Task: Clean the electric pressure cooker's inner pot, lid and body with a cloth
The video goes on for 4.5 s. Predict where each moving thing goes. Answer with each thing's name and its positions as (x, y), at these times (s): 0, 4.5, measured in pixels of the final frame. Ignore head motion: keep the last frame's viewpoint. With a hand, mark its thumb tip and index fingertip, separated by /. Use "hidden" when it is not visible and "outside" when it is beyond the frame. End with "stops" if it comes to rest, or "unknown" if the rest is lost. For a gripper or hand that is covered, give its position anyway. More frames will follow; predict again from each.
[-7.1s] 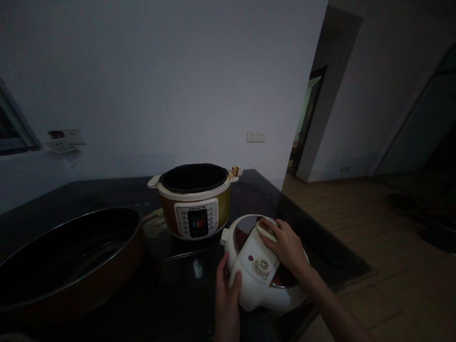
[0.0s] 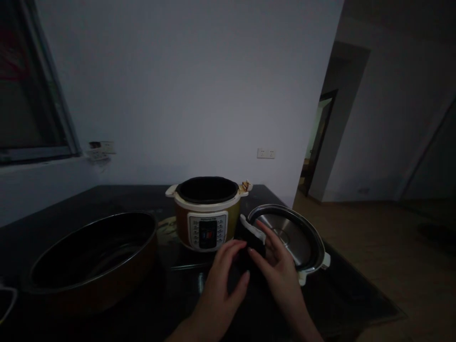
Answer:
dark cleaning cloth with white edge: (251, 235) (183, 202)
left hand: (247, 274)/(247, 246) (189, 198)/(185, 199)
right hand: (251, 247)/(256, 222) (206, 221)/(204, 208)

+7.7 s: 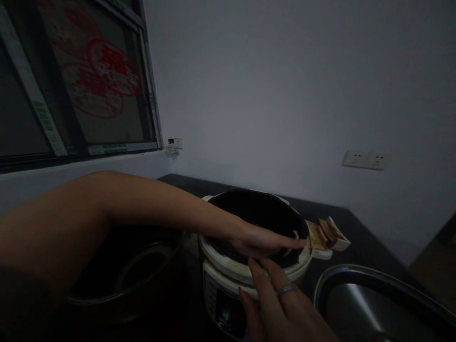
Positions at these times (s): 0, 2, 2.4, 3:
dark cleaning cloth with white edge: (288, 251) (270, 208) (292, 235) (291, 238)
left hand: (307, 248)/(309, 279) (283, 204)/(277, 194) (305, 229)/(318, 238) (293, 255)/(308, 261)
right hand: (250, 289)/(247, 263) (245, 303)/(243, 273) (248, 300)/(244, 273) (253, 293)/(245, 272)

